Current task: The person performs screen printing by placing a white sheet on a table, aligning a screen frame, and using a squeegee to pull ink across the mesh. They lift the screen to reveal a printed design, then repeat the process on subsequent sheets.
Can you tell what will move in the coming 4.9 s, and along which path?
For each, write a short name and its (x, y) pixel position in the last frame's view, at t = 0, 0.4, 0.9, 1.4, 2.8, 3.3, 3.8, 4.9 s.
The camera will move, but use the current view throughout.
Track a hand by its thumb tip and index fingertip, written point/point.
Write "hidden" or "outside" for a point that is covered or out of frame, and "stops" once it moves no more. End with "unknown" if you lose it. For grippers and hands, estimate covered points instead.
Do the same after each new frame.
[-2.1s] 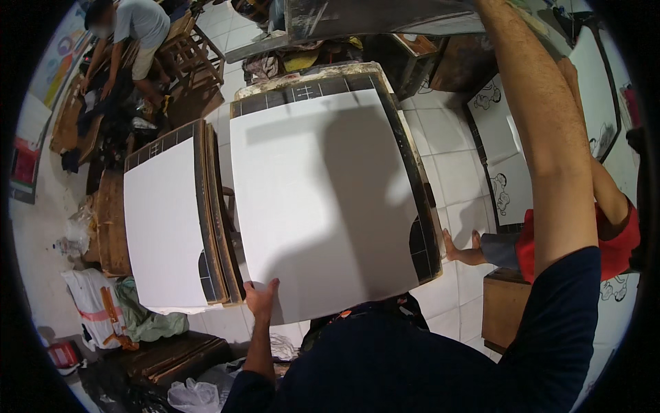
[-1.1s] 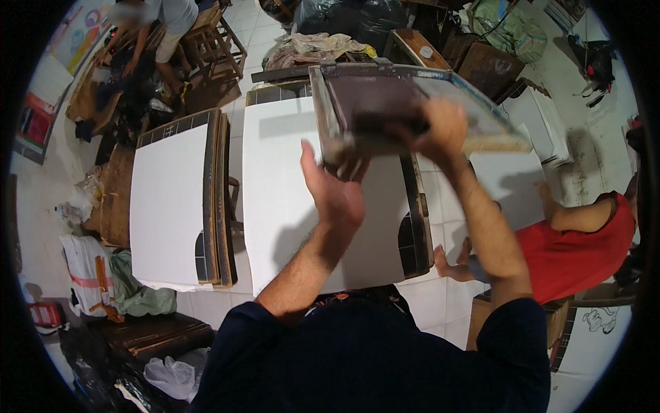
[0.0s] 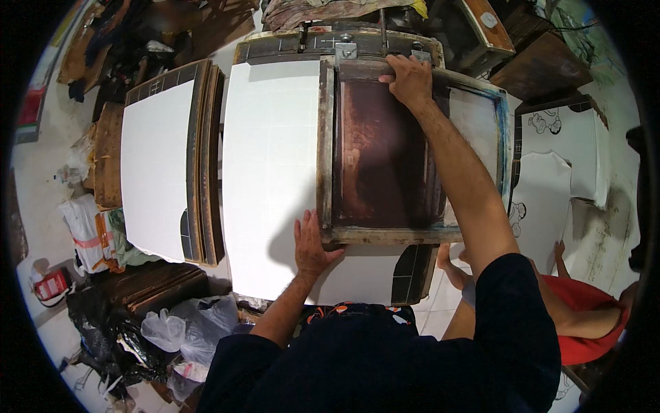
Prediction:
hinged screen printing frame: (415, 153) (415, 153) (415, 153) (419, 156) (449, 112) (479, 40) outside (517, 29)
dark wooden squeegee: (390, 72) (393, 88) (390, 207) (395, 202) (446, 187) hidden hidden hidden
board with white sheet: (160, 165) (160, 165) (160, 165) (160, 165) (160, 165) (170, 170) (163, 167) (319, 184)
left hand: (343, 249)/(314, 214) (342, 251)/(314, 215) (343, 240)/(315, 209) (338, 235)/(311, 203) (349, 225)/(280, 155) (211, 235)/(200, 222) (204, 221)/(205, 193) (240, 241)/(219, 231)
right hand: (387, 80)/(389, 68) (395, 91)/(392, 80) (393, 214)/(389, 197) (397, 210)/(394, 195) (456, 180)/(498, 165) unknown

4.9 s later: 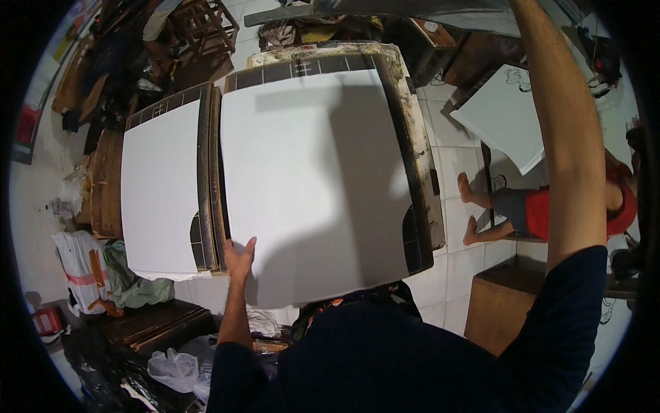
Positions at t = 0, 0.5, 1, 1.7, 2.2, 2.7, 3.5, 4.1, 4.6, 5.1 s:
hinged screen printing frame: (443, 12) (440, 10) (447, 15) (401, 124) (397, 129) (397, 129) (397, 129) (397, 130) (396, 131) (409, 108)
dark wooden squeegee: hidden hidden hidden (394, 160) (384, 109) (378, 96) (393, 182) (393, 161) (370, 77) (414, 162)
board with white sheet: (320, 181) (328, 170) (329, 170) (323, 168) stops
left hand: (254, 239)/(229, 238) (263, 225)/(235, 229) (260, 218)/(235, 222) (347, 200)/(316, 191) (356, 215)/(326, 185) (355, 222)/(325, 189) (348, 209)/(323, 178) (347, 206)/(323, 175) (345, 212)/(323, 181) (370, 184)/(328, 143)
right hand: outside outside outside (390, 170)/(389, 155) (385, 119)/(379, 104) (378, 101)/(372, 89) (393, 191)/(388, 176) (393, 166)/(388, 152) (365, 80)/(365, 70) (407, 167)/(417, 147)

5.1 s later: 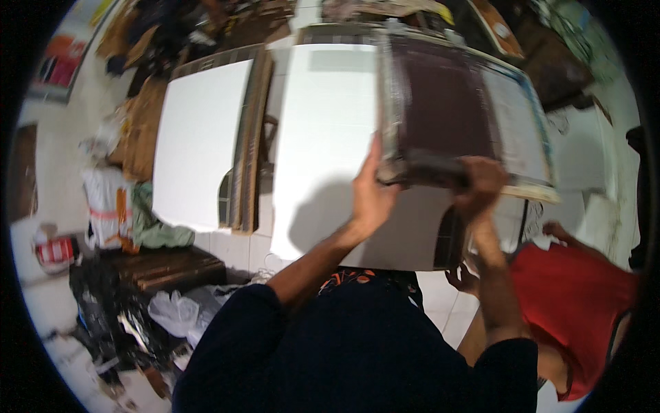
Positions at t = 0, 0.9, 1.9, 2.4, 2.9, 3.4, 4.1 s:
hinged screen printing frame: (464, 112) (492, 4) (497, 2) (499, 0) (510, 4) (514, 9) (469, 124)
board with white sheet: (202, 142) (209, 146) (346, 180) (371, 158) (369, 155) (367, 156) (369, 151)
left hand: (407, 182)/(372, 131) (245, 204)/(245, 184) (308, 239)/(281, 234) (292, 206)/(268, 204) (292, 202)/(265, 205) (293, 198)/(265, 198) (359, 156)/(386, 157)

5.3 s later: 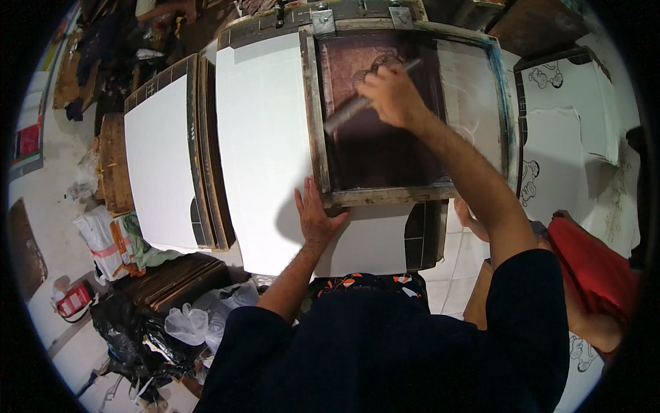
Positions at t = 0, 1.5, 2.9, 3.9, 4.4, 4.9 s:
dark wooden squeegee: (373, 94) (391, 156) (375, 40) (397, 162) (391, 89) (388, 82)
right hand: (369, 103)/(362, 93) (393, 165)/(388, 149) (373, 44)/(371, 30) (400, 168)/(393, 154) (386, 96)/(384, 79) (389, 84)/(381, 69)

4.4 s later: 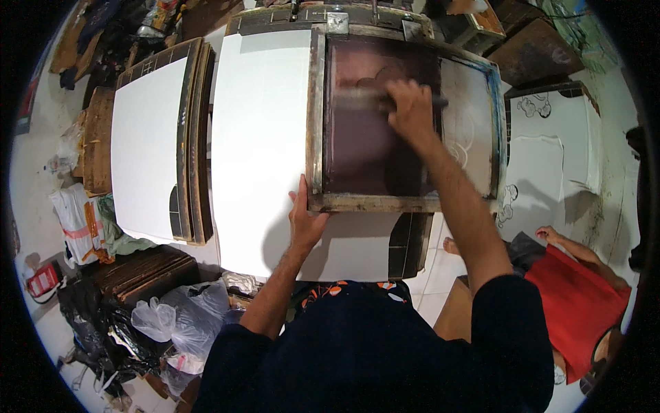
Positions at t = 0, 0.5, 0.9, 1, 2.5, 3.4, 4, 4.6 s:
hinged screen printing frame: (406, 122) (406, 120) (405, 120) (407, 119) (475, 68) outside outside outside
dark wooden squeegee: (392, 99) (389, 92) (385, 62) (390, 115) (467, 74) hidden hidden hidden
board with white sheet: (152, 145) (152, 145) (152, 145) (152, 145) (152, 145) (152, 145) (147, 151) (210, 174)
left hand: (329, 208)/(300, 174) (325, 211)/(300, 175) (327, 210)/(299, 174) (328, 208)/(301, 173) (327, 136)/(244, 66) (204, 217)/(194, 198) (191, 206)/(186, 174) (309, 214)/(305, 192)
right hand: (385, 106)/(387, 89) (390, 95)/(385, 79) (382, 70)/(382, 58) (388, 123)/(388, 110) (445, 80)/(505, 74) unknown

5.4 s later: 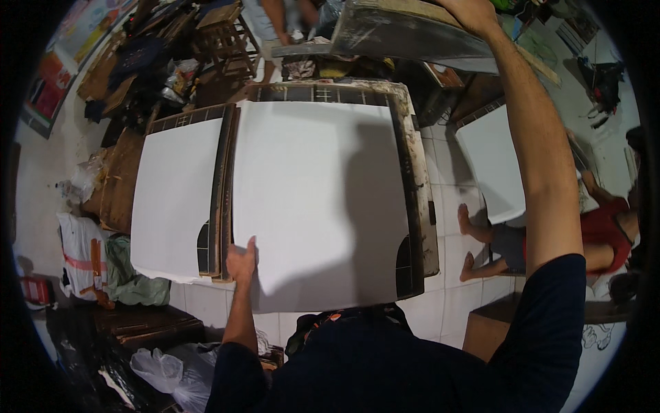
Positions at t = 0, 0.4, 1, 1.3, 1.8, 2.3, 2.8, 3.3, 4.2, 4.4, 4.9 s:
hinged screen printing frame: (433, 36) (429, 36) (426, 43) (440, 61) (408, 158) (399, 162) stops
dark wooden squeegee: hidden hidden hidden hidden (397, 195) (393, 194) (378, 116) (381, 118) (396, 188) (395, 191) (380, 119)
board with white sheet: (320, 201) (336, 206) (334, 197) stops
left hand: (253, 240)/(233, 247) (271, 241)/(244, 243) (268, 231)/(241, 231) (305, 195)/(274, 182) (332, 207)/(342, 215) (354, 240)/(332, 206) (355, 248)/(330, 212) (355, 246)/(331, 211) (351, 229)/(327, 201) (349, 231)/(327, 202) (347, 235)/(328, 205)
right hand: outside outside outside (421, 30)/(445, 31) (388, 201)/(394, 188) (393, 201)/(389, 187) (377, 121)/(375, 112) (380, 127)/(377, 112) (397, 198)/(392, 184) (396, 196)/(391, 182) (380, 128)/(379, 117)

